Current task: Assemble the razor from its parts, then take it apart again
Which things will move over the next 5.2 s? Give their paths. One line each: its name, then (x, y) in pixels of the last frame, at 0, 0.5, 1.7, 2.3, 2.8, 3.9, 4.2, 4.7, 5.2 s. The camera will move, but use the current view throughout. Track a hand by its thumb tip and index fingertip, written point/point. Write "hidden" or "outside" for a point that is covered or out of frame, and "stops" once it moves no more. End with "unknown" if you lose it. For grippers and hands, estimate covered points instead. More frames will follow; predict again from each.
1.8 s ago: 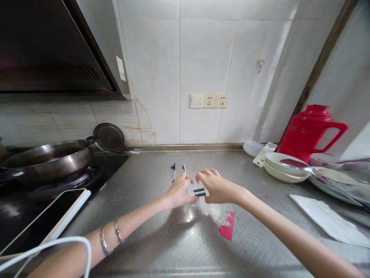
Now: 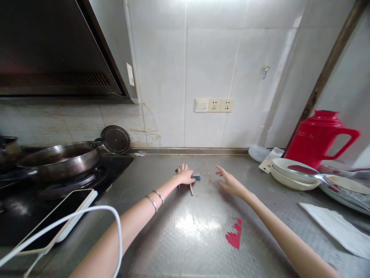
small dark razor head: (176, 171) (176, 171) (179, 168) (183, 169) (181, 170) (181, 170) (181, 170) (183, 169) (182, 161)
left hand: (196, 182)/(192, 176) (175, 173)/(170, 168) (181, 177)/(178, 177) (184, 178)/(182, 178) (169, 167)/(166, 169) (165, 172)/(161, 169) (173, 168)/(171, 167) (184, 175)/(181, 175) (182, 168)/(180, 171)
right hand: (222, 183)/(216, 166) (223, 177)/(220, 171) stops

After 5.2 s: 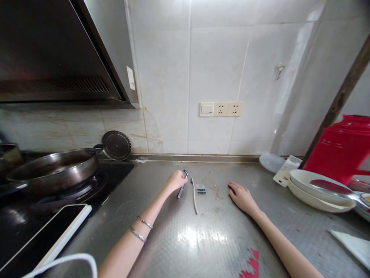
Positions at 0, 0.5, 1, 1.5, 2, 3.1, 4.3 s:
black and silver razor handle: (182, 187) (177, 178) (172, 181) (172, 184) (173, 185) (182, 182) (184, 181)
small dark razor head: (186, 172) (179, 167) (175, 171) (177, 177) (151, 165) stops
left hand: (186, 180)/(183, 184) (180, 169)/(180, 173) (174, 172)/(176, 176) (176, 175)/(177, 182) (179, 173)/(178, 181) (184, 175)/(186, 177) (190, 176)/(186, 175)
right hand: (231, 191)/(227, 186) (231, 191)/(227, 186) (231, 191)/(227, 186) (231, 190)/(227, 186) (231, 191)/(227, 186) (231, 191)/(227, 186) (193, 195)/(195, 197)

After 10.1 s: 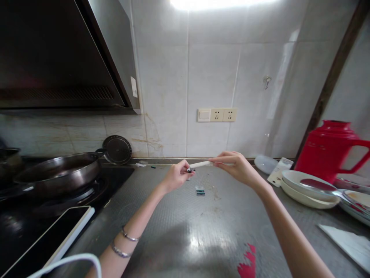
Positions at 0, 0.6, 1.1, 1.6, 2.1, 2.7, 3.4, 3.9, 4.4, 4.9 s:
black and silver razor handle: (188, 174) (188, 174) (188, 177) (187, 178) (187, 179) (186, 177) (186, 178) (185, 178) (184, 178) (185, 187)
white toothbrush: (210, 162) (210, 163) (208, 164) (208, 166) (207, 165) (208, 167) (207, 167) (208, 166) (206, 160) (206, 174)
left hand: (195, 175)/(188, 173) (195, 176)/(189, 174) (194, 178)/(188, 174) (193, 177)/(188, 175) (194, 180)/(190, 175) (192, 177)/(187, 175) (192, 178)/(187, 175) (192, 179)/(187, 175) (192, 175)/(185, 172) (192, 183)/(186, 180)
right hand: (215, 164)/(209, 161) (214, 165)/(208, 162) (211, 166)/(205, 163) (211, 167)/(205, 164) (211, 166)/(206, 163) (212, 169)/(206, 166) (210, 169)/(205, 166) (210, 167)/(205, 164) (210, 166)/(205, 159) (208, 177)/(204, 172)

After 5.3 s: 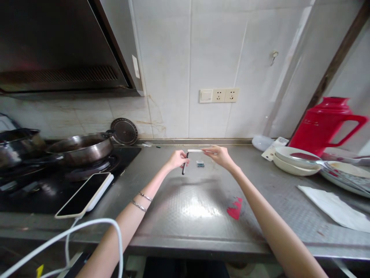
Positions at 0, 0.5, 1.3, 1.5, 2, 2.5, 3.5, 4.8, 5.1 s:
black and silver razor handle: (184, 164) (185, 165) (186, 164) (186, 164) (186, 164) (185, 165) (186, 170) stops
white toothbrush: (203, 151) (205, 152) (206, 153) (202, 155) (202, 155) (203, 154) (200, 156) stops
left hand: (191, 161)/(187, 158) (191, 162)/(187, 159) (191, 159)/(191, 160) (190, 159)/(191, 160) (190, 160)/(190, 160) (190, 161)/(190, 161) (191, 165)/(188, 167) stops
right hand: (205, 153)/(202, 151) (206, 154)/(203, 152) (207, 156)/(205, 153) (204, 157)/(202, 154) (203, 156)/(201, 154) (204, 156)/(201, 153) (201, 158)/(198, 156) stops

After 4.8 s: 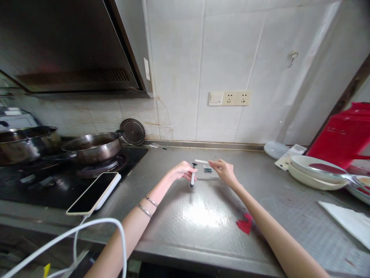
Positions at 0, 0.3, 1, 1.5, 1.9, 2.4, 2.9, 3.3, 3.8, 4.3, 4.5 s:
white toothbrush: (209, 163) (209, 163) (205, 163) (198, 170) (199, 171) (201, 169) (202, 167) (199, 169) (200, 169) (206, 162) (206, 163)
left hand: (199, 171)/(195, 173) (199, 171)/(195, 174) (196, 167)/(192, 165) (194, 165)/(191, 163) (195, 166)/(191, 164) (196, 166)/(192, 164) (196, 164)/(191, 162) (196, 165)/(192, 163) (196, 165)/(193, 162) (197, 166)/(194, 167) (198, 168)/(194, 168)
right hand: (211, 165)/(207, 162) (210, 165)/(207, 162) (203, 163)/(203, 165) (196, 168)/(196, 174) (198, 168)/(197, 174) (199, 167)/(199, 172) (200, 167)/(198, 171) (198, 169)/(196, 173) (199, 169)/(196, 174) (205, 163)/(204, 170) (205, 163)/(206, 171)

